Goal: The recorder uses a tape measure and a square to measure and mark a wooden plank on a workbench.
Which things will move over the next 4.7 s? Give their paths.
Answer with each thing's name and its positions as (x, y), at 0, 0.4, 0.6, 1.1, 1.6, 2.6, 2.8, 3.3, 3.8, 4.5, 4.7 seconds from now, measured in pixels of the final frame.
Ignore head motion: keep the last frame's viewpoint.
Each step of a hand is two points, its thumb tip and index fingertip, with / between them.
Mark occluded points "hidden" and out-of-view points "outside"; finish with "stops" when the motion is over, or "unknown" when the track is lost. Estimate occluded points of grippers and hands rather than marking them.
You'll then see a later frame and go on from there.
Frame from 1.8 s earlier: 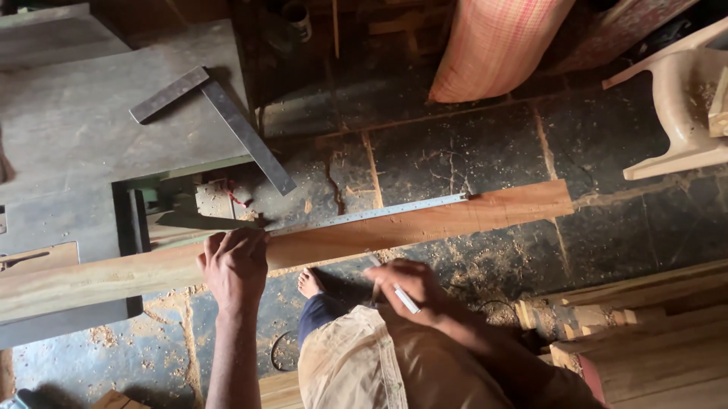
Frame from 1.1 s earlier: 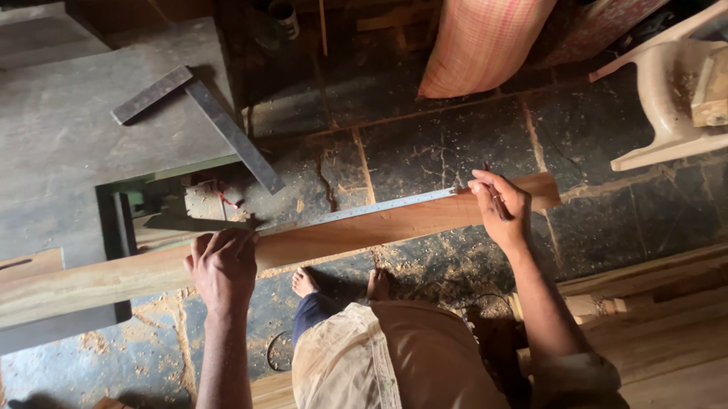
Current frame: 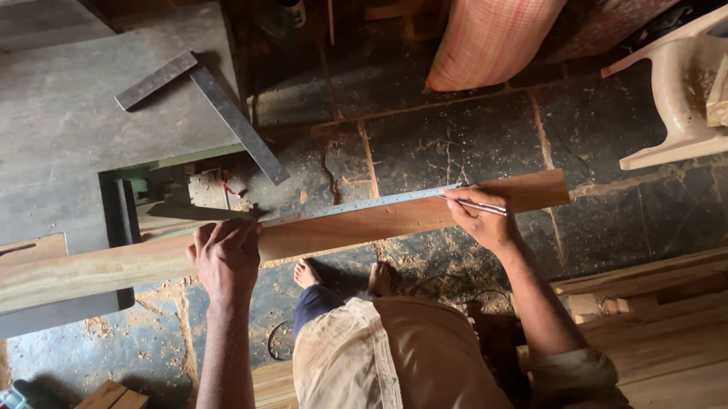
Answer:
silver pen: (475, 204) (474, 206) (474, 206) (474, 206) (475, 205) (468, 209) (468, 208) (469, 209) (474, 205) (491, 195) (488, 191)
right hand: (452, 202)/(449, 195) (450, 201)/(449, 198) (450, 201)/(449, 197) (451, 202)/(449, 198) (450, 202)/(448, 195) (447, 205)/(445, 198) (447, 204)/(445, 199) (446, 204)/(445, 198) (448, 202)/(446, 197) (465, 186)/(462, 181) (459, 185)/(456, 184)

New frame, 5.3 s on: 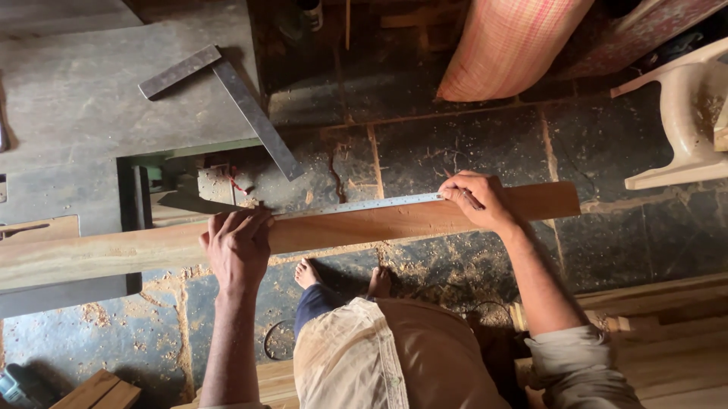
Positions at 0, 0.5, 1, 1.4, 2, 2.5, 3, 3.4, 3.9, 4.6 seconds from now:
silver pen: (472, 199) (472, 198) (478, 191) (454, 219) (453, 216) (454, 216) (453, 215) (451, 217) (451, 217) (474, 210)
right hand: (444, 191)/(443, 189) (444, 192)/(444, 190) (459, 179)/(453, 170) (435, 213)/(429, 203) (433, 210)/(429, 202) (435, 210)/(431, 204) (434, 210)/(431, 205) (431, 209)/(428, 204) (432, 210)/(430, 205) (446, 203)/(440, 200)

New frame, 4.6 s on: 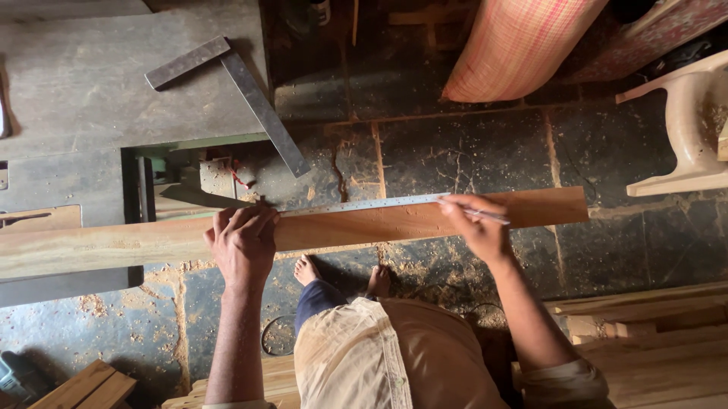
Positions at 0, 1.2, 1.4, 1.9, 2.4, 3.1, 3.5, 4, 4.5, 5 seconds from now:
steel tape measure: (356, 206) (358, 207) (358, 200) (363, 194) (305, 207) (353, 290) (359, 291) (360, 292) (383, 232) (380, 204)
silver pen: (480, 212) (473, 200) (477, 188) (488, 193) (486, 214) (399, 288) (406, 290) (407, 289) (491, 228) (500, 196)
left hand: (277, 216)/(274, 212) (277, 218)/(273, 212) (276, 219)/(273, 212) (278, 217)/(275, 209) (256, 231)/(250, 225) (333, 291)/(331, 287) (338, 292)/(335, 287) (337, 291)/(334, 286) (311, 245)/(308, 240) (298, 211)/(299, 210)
right hand: (451, 205)/(446, 202) (449, 194)/(447, 193) (451, 179)/(448, 180) (462, 181)/(463, 182) (466, 203)/(468, 202) (379, 288)/(380, 281) (387, 292)/(387, 284) (386, 293)/(387, 284) (459, 217)/(458, 216) (473, 194)/(475, 190)

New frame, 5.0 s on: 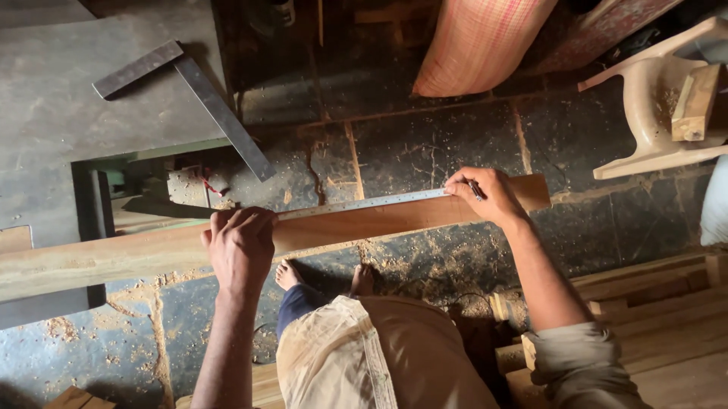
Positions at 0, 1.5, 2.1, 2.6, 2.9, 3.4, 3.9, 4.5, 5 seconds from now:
left hand: (272, 217)/(273, 216) (283, 219)/(278, 215) (278, 212)/(276, 210) (277, 198)/(274, 194) (275, 217)/(274, 212) (281, 222)/(277, 218) (280, 222)/(275, 219) stops

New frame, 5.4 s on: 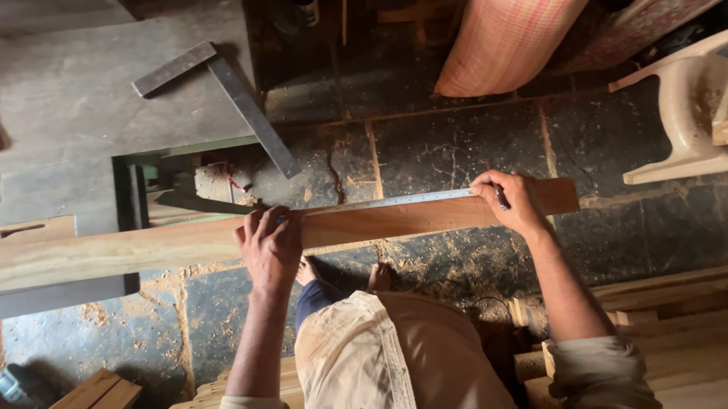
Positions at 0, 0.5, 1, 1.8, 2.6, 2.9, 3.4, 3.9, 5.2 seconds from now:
steel tape measure: (381, 202) (385, 201) (387, 200) (406, 173) (408, 199) (404, 200) (369, 204) (344, 209) (338, 206)
silver pen: (500, 197) (505, 194) (505, 195) (522, 200) (487, 206) (451, 191) (476, 187) (433, 204) (428, 195)
left hand: (297, 218)/(295, 216) (302, 219)/(302, 215) (304, 217)/(300, 215) (324, 206)/(321, 208) (286, 218)/(285, 210) (304, 217)/(304, 210) (270, 223)/(269, 217) (284, 217)/(284, 214) (277, 217)/(278, 216)
right hand: (474, 188)/(475, 187) (477, 185)/(479, 182) (478, 186)/(479, 182) (512, 165)/(513, 155) (469, 180)/(473, 187) (430, 187)/(437, 190) (450, 186)/(456, 187) (409, 197)/(406, 194) (403, 195)/(404, 192)

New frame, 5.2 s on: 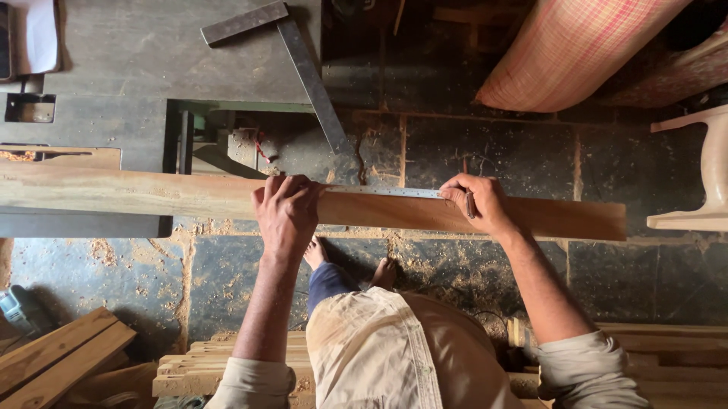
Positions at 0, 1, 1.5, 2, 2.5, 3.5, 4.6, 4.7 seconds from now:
silver pen: (469, 198) (500, 211) (445, 220) (448, 214) (447, 212) (450, 215) (493, 214) (495, 220)
left hand: (320, 189)/(321, 189) (313, 194)/(322, 190) (318, 192)/(324, 189) (318, 192)/(325, 187) (321, 192)/(326, 187) (323, 193)/(326, 188) (316, 198)/(324, 190) (317, 204)/(325, 190)
right hand: (443, 193)/(444, 191) (482, 193)/(474, 176) (424, 209)/(420, 201) (426, 204)/(423, 196) (425, 203)/(424, 195) (425, 206)/(423, 197) (467, 198)/(466, 187) (470, 198)/(466, 182)

